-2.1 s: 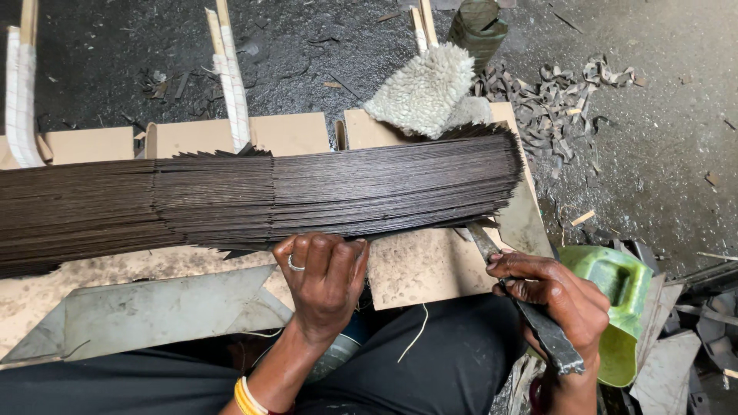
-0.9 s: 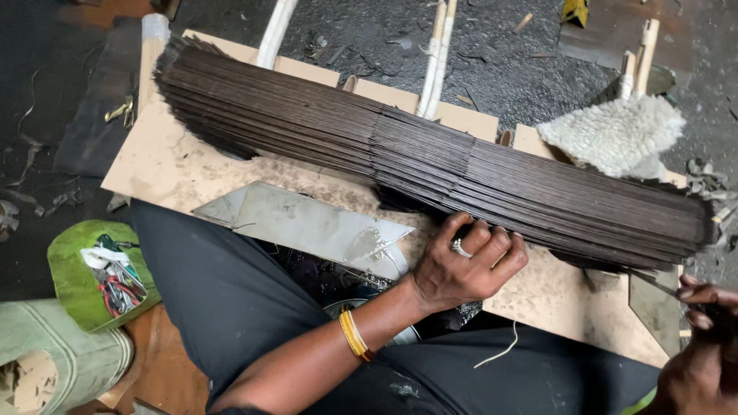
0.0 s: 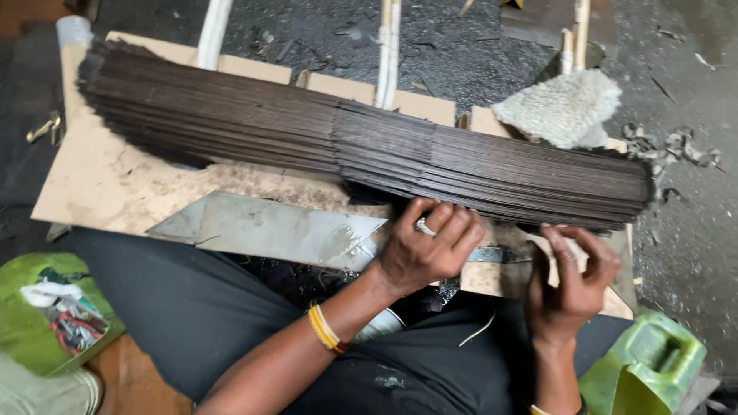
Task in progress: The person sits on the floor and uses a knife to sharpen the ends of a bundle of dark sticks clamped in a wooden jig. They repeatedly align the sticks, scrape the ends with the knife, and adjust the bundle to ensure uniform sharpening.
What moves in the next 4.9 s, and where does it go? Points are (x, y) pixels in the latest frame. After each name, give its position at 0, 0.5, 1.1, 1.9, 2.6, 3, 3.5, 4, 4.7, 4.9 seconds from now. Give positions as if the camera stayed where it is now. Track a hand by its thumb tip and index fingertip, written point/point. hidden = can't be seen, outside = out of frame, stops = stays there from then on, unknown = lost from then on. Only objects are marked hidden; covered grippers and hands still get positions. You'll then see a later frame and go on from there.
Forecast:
grey trapezoid metal sheet: (277, 231) (277, 231) (277, 231) (277, 231) (277, 231) (277, 231) (277, 231) (244, 229) (255, 231) (249, 231)
left hand: (472, 223)/(470, 219) (464, 238)/(467, 216) (415, 222)/(421, 199) (400, 206)/(400, 194) (387, 214)/(394, 195) (367, 208)/(381, 196) (344, 248)/(366, 221) (204, 258)/(165, 195) (198, 252)/(172, 203) (196, 252)/(171, 204)
right hand: (529, 246)/(536, 234) (524, 230)/(521, 226) (513, 231)/(513, 228) (516, 226)/(513, 227) (500, 226)/(503, 227) (488, 243)/(499, 221) (479, 252)/(476, 235) (271, 272)/(272, 209) (280, 270)/(285, 218) (271, 270)/(275, 217)

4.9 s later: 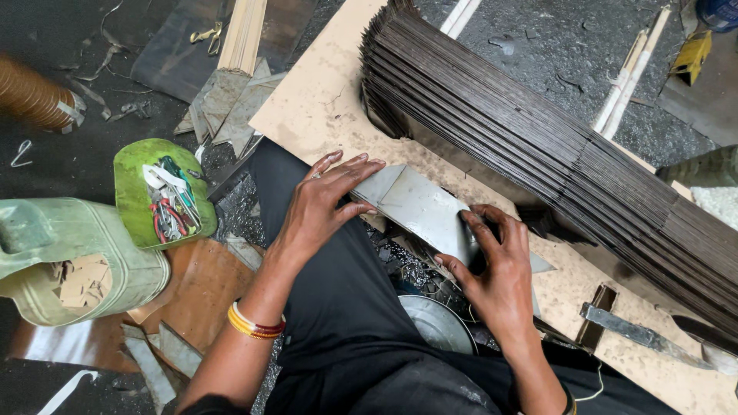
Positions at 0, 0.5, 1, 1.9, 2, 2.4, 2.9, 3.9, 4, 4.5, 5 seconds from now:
grey trapezoid metal sheet: (424, 212) (440, 254) (474, 230) (465, 228) (463, 228) (462, 228) (476, 239) (641, 404) outside outside outside
left hand: (375, 213)/(380, 161) (407, 270)/(431, 229) (429, 235)/(457, 228) (419, 247)/(456, 231) (420, 246)/(456, 230) (419, 245)/(456, 229) (430, 248)/(478, 203) (572, 400)/(582, 380) outside/(616, 397) (654, 343)/(718, 326) (654, 341)/(711, 327)
right hand: (438, 260)/(467, 212) (448, 298)/(441, 270) (549, 323)/(570, 304) (542, 327)/(554, 296) (546, 331)/(554, 298) (538, 314)/(556, 297) (546, 326)/(555, 305) outside outside/(725, 414) outside outside

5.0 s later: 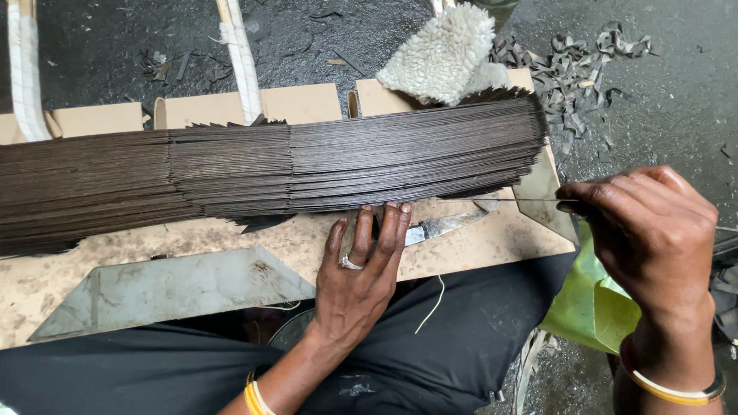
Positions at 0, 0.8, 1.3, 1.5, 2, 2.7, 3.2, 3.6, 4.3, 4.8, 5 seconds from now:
grey trapezoid metal sheet: (484, 199) (468, 194) (459, 191) (445, 194) (433, 194) (424, 192) (393, 202) (387, 202) (393, 198) hidden hidden
grey trapezoid metal sheet: (173, 289) (173, 289) (173, 289) (173, 289) (173, 289) (173, 289) (173, 289) (173, 289) (173, 289) (173, 289) (131, 313)
left hand: (391, 247)/(406, 208) (410, 238)/(416, 203) (409, 234)/(416, 204) (410, 233)/(415, 204) (411, 232)/(415, 203) (334, 268)/(325, 235) (294, 244)/(290, 218) (309, 229)/(305, 207) (319, 226)/(310, 215) (229, 300)/(200, 253) (182, 349)/(157, 274)
right hand: (572, 200)/(573, 191) (571, 187)/(573, 179) (572, 180)/(568, 170) (576, 181)/(568, 169) (568, 176)/(562, 165) (473, 188)/(449, 171) (403, 202)/(411, 199) (395, 210)/(388, 202) (400, 223)/(383, 200) (383, 239)/(368, 227) (302, 315)/(289, 274)

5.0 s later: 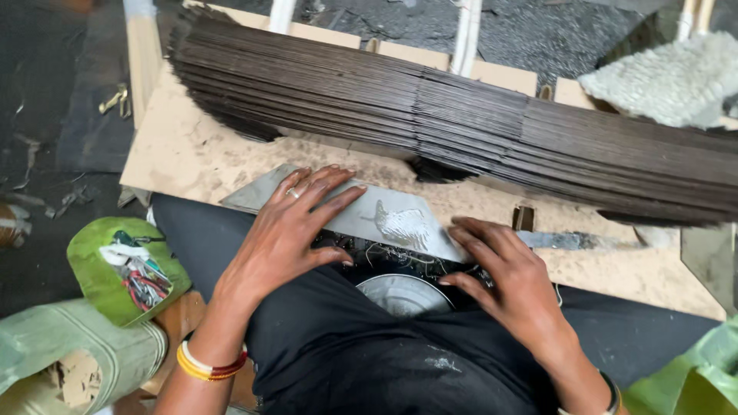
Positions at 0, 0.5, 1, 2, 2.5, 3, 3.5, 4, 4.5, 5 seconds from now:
knife with tape-wrapped handle: (573, 240) (573, 240) (573, 240) (573, 240) (573, 240) (573, 240) (573, 240) (573, 240) (573, 240) (552, 245)
grey trapezoid metal sheet: (352, 213) (359, 213) (379, 192) (365, 196) (360, 205) (357, 216) (344, 218) (356, 211) (356, 214) (351, 210)
left hand: (348, 262)/(360, 190) (343, 249)/(356, 198) (318, 183)/(335, 170) (302, 206)/(313, 169) (295, 218)/(311, 202) (298, 210)/(311, 194) (306, 213)/(318, 194) (302, 196)/(329, 167) (338, 202)/(362, 183) (332, 203)/(367, 177)
right hand: (458, 275)/(464, 234) (463, 270)/(448, 236) (493, 232)/(476, 207) (475, 224)/(476, 196) (480, 222)/(469, 204) (458, 248)/(455, 237) (474, 264)/(467, 241) (481, 246)/(481, 226) (489, 249)/(485, 236) (556, 256)/(563, 222)

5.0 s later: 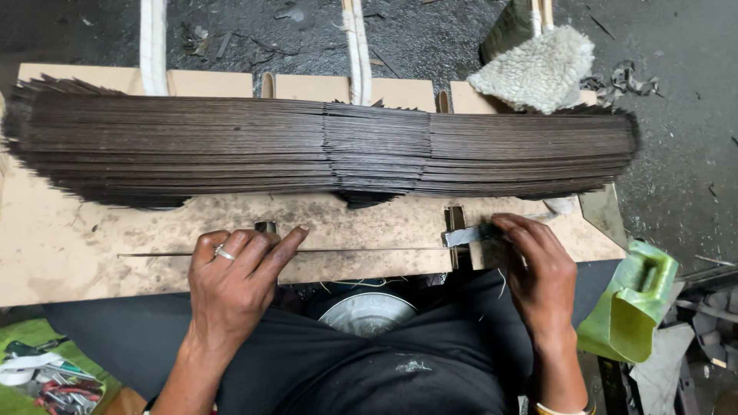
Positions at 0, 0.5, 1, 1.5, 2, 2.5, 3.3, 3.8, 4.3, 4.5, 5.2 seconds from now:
knife with tape-wrapped handle: (487, 232) (515, 247) (490, 209) (480, 198) (451, 248) (512, 237) (397, 254) stops
grey trapezoid metal sheet: (294, 250) (260, 251) (216, 217) (216, 208) (230, 199) (230, 193) (249, 171) (234, 180) (235, 184) (236, 184) (227, 184)
left hand: (273, 256)/(304, 222) (245, 252)/(249, 238) (192, 226)/(187, 214) (189, 215)/(182, 200) (224, 198)/(234, 184) (226, 193)/(244, 169) (249, 170)/(233, 154) (75, 187)/(69, 192) (100, 191)/(91, 199) (103, 194)/(86, 202) (113, 208)/(87, 219)
right hand: (493, 247)/(491, 217) (522, 255)/(525, 238) (482, 209)/(500, 201) (463, 194)/(475, 186) (451, 230)/(454, 237) (506, 231)/(521, 227) (289, 193)/(263, 157) (268, 185)/(246, 166) (249, 188)/(231, 172) (245, 189)/(229, 173) (241, 192)/(220, 179)

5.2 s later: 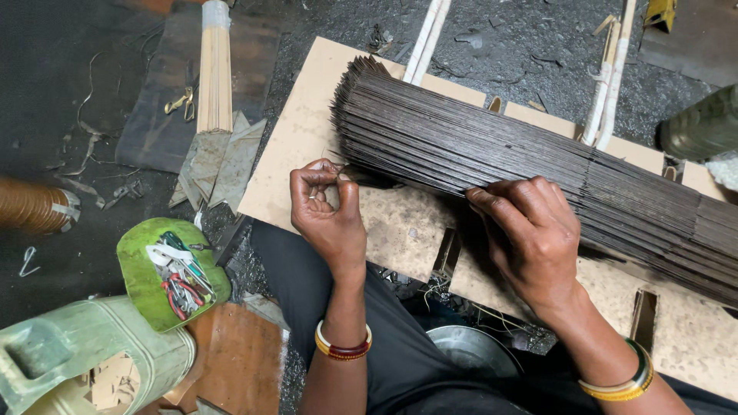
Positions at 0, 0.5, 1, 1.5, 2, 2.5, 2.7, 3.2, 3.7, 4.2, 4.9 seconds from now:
grey trapezoid metal sheet: (464, 196) (463, 198) (494, 217) (491, 217) (495, 218) (497, 217) (494, 218) (507, 216) (482, 217) (472, 219) hidden
left hand: (348, 178)/(331, 180) (348, 169)/(332, 173) (435, 208)/(439, 195) (441, 198)/(450, 196) (442, 203)/(457, 199) (448, 204)/(461, 200) (449, 205)/(460, 199) (465, 212)/(467, 200) (425, 196)/(433, 204) (417, 196)/(418, 210) (393, 214)/(404, 200)
right hand: (478, 209)/(473, 192) (471, 211)/(470, 198) (561, 266)/(567, 233) (609, 273)/(598, 250) (608, 279)/(597, 253) (605, 283)/(597, 256) (610, 280)/(597, 262) (598, 258)/(601, 270) (539, 283)/(562, 251) (535, 275)/(546, 247) outside

